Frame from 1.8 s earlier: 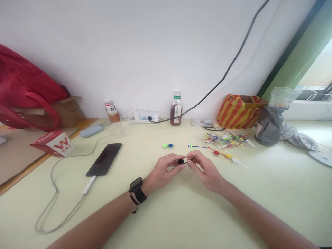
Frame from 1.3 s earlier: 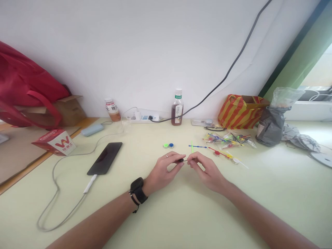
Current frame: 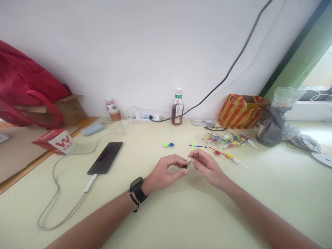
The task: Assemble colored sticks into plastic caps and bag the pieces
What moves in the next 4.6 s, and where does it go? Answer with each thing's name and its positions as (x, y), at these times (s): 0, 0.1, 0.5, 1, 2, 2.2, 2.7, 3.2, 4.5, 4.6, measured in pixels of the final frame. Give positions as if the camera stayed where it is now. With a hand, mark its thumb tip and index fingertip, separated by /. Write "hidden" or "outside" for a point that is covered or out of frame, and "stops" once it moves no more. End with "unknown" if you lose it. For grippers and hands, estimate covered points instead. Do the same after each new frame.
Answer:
black cap with arrow stick: (185, 166) (187, 167) (185, 162) (185, 161) (202, 147) (195, 155) (199, 163) hidden (214, 156) (214, 156)
green plastic cap: (166, 145) (166, 145) (166, 145) (166, 145) (166, 145) (166, 145) (166, 145) (172, 156) (184, 164) (184, 164)
green arrow stick: (192, 147) (192, 147) (192, 147) (192, 147) (192, 147) (192, 147) (192, 147) (192, 147) (186, 164) (186, 164)
left hand: (187, 171)/(191, 166) (187, 170)/(192, 165) (185, 164)/(185, 160) (185, 164)/(184, 160) (178, 158)/(179, 157) (172, 154)/(174, 152) (170, 158)/(172, 149) (171, 158)/(175, 153) (188, 172)/(191, 163) (187, 171)/(191, 164)
right hand: (192, 160)/(189, 159) (193, 158)/(190, 155) (195, 160)/(190, 151) (189, 164)/(189, 163) (205, 152)/(203, 151) (199, 158)/(198, 160) (206, 167)/(207, 165) (207, 157)/(200, 150) (192, 167)/(184, 166) (192, 167)/(185, 167)

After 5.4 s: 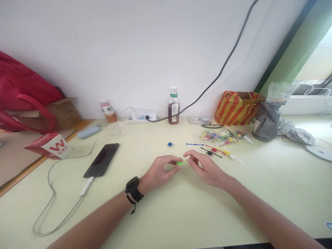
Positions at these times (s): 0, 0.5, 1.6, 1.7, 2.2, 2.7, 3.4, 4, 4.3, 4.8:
green plastic cap: (179, 163) (180, 167) (178, 159) (179, 160) (181, 162) (197, 146) (194, 165) (200, 162) (202, 160) (207, 157)
green arrow stick: (182, 164) (182, 166) (181, 159) (180, 159) (182, 162) (195, 144) (193, 164) (199, 160) (202, 159) (207, 156)
blue plastic cap: (170, 144) (170, 144) (170, 144) (170, 144) (170, 144) (170, 144) (170, 144) (172, 150) (170, 156) (168, 152)
blue arrow stick: (195, 145) (195, 145) (195, 145) (195, 145) (195, 145) (195, 145) (195, 145) (192, 145) (183, 161) (166, 175)
left hand: (180, 167)/(184, 162) (180, 169)/(184, 167) (179, 161)/(178, 158) (179, 162)/(178, 158) (182, 167)/(180, 162) (172, 158)/(174, 150) (173, 163)/(175, 148) (173, 162)/(176, 148) (172, 158)/(173, 156) (172, 154)/(173, 152)
right hand: (189, 160)/(184, 160) (188, 160)/(184, 161) (189, 157)/(199, 170) (188, 158)/(194, 166) (184, 163)/(184, 165) (201, 149)/(199, 150) (201, 165)/(202, 167) (195, 153)/(194, 147) (190, 159)/(188, 160) (181, 173)/(172, 170)

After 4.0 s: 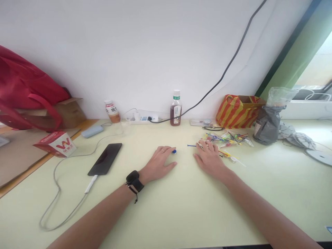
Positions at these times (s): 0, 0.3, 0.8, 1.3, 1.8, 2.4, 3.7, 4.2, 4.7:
green plastic cap: (202, 163) (204, 161) (209, 158) stops
green arrow stick: (201, 162) (204, 160) (210, 157) stops
blue plastic cap: (174, 151) (173, 157) (171, 152) (173, 154) (177, 157) (178, 160) (180, 164) (182, 165) (183, 162)
blue arrow stick: (194, 146) (186, 161) (171, 174) (178, 170) (190, 153) (186, 162) (181, 165) (182, 167) (185, 163)
left hand: (176, 163)/(178, 149) (174, 159)/(175, 157) (175, 154)/(175, 153) (170, 146)/(176, 152) (175, 150)/(180, 156) (180, 158)/(184, 159) (184, 167)/(186, 164) (186, 168)/(187, 166) (183, 166)/(182, 160)
right hand: (197, 155)/(196, 149) (192, 160)/(190, 161) (183, 173)/(174, 170) (183, 171)/(183, 175) (191, 156)/(185, 162) (185, 162)/(186, 166) (188, 163)/(187, 162) (188, 160)/(187, 158) (194, 158)/(191, 146)

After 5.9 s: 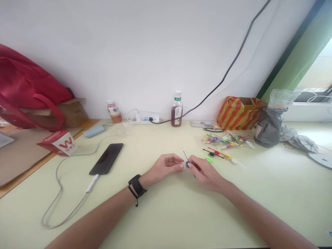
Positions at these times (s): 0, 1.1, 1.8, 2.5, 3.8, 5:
black cap with arrow stick: (211, 154) (211, 154) (186, 171) (181, 164) stops
green plastic cap: (209, 159) (209, 159) (193, 178) (187, 168) (191, 171) (191, 171)
green arrow stick: (210, 158) (210, 158) (193, 177) (188, 167) (191, 170) (191, 170)
blue plastic cap: (188, 165) (189, 174) (186, 178) (178, 168) stops
blue arrow stick: (189, 165) (189, 174) (187, 177) (176, 169) stops
red cap with arrow stick: (216, 153) (216, 153) (181, 167) hidden hidden (175, 162)
yellow cap with arrow stick: (228, 157) hidden (189, 166) (188, 161) (183, 160) (183, 160)
white cap with arrow stick: (234, 161) hidden hidden (194, 166) stops
left hand: (184, 166)/(184, 165) (183, 162)/(182, 156) (190, 184)/(189, 157) (184, 172)/(187, 160) (184, 172)/(186, 160) (174, 152)/(176, 150)
right hand: (190, 164)/(195, 170) (219, 151)/(224, 152) (190, 170)/(181, 164) (189, 172)/(184, 161) (195, 133)/(196, 131) (192, 153)/(188, 143)

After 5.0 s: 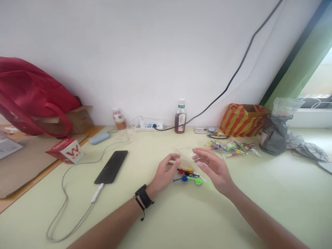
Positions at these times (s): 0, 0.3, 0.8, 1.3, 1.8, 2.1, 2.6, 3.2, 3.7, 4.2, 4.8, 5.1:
clear plastic bag: (187, 158) (185, 157) (185, 158) (185, 161) (185, 164) (187, 167) (186, 169) (186, 172) (185, 174) (193, 178) (195, 172) (195, 173)
left hand: (180, 161)/(181, 158) (177, 158)/(178, 162) (177, 157)/(177, 162) (176, 156)/(175, 161) (177, 157)/(176, 161) (180, 160)/(178, 163) (181, 163)/(178, 164) (179, 161)/(178, 166) (180, 161)/(178, 166) (184, 166)/(182, 167) (179, 159)/(188, 160) (178, 158)/(186, 159)
right hand: (200, 163)/(194, 152) (197, 162)/(192, 153) (196, 164)/(190, 156) (199, 159)/(195, 154) (200, 158)/(196, 155) (202, 155)/(198, 149) (197, 159)/(197, 159) (197, 160)/(197, 160) (196, 162)/(194, 164) (200, 183)/(181, 171) (214, 174)/(181, 157) (214, 176)/(181, 161)

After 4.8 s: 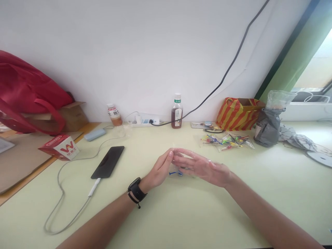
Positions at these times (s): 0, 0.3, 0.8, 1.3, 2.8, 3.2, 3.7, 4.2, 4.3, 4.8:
white cap with arrow stick: (195, 167) (195, 167) (195, 167) (195, 167) (211, 132) (204, 139) (195, 147) (193, 149) (194, 149) (171, 155)
clear plastic bag: (190, 163) (190, 164) (190, 163) (185, 154) (177, 145) (177, 146) (179, 148) (179, 150) stops
left hand: (174, 152)/(184, 153) (173, 151)/(182, 153) (173, 151)/(178, 157) (167, 146)/(173, 151) (159, 140)/(161, 144) (159, 140)/(161, 145) (161, 141)/(163, 146) (163, 142)/(165, 147) stops
right hand: (207, 163)/(176, 150) (206, 166)/(176, 154) (206, 159)/(177, 152) (208, 146)/(186, 150) (217, 136)/(216, 133) (213, 141)/(210, 142) (205, 147)/(200, 150) (203, 149)/(199, 153) (203, 149)/(199, 153) (202, 148)/(197, 150)

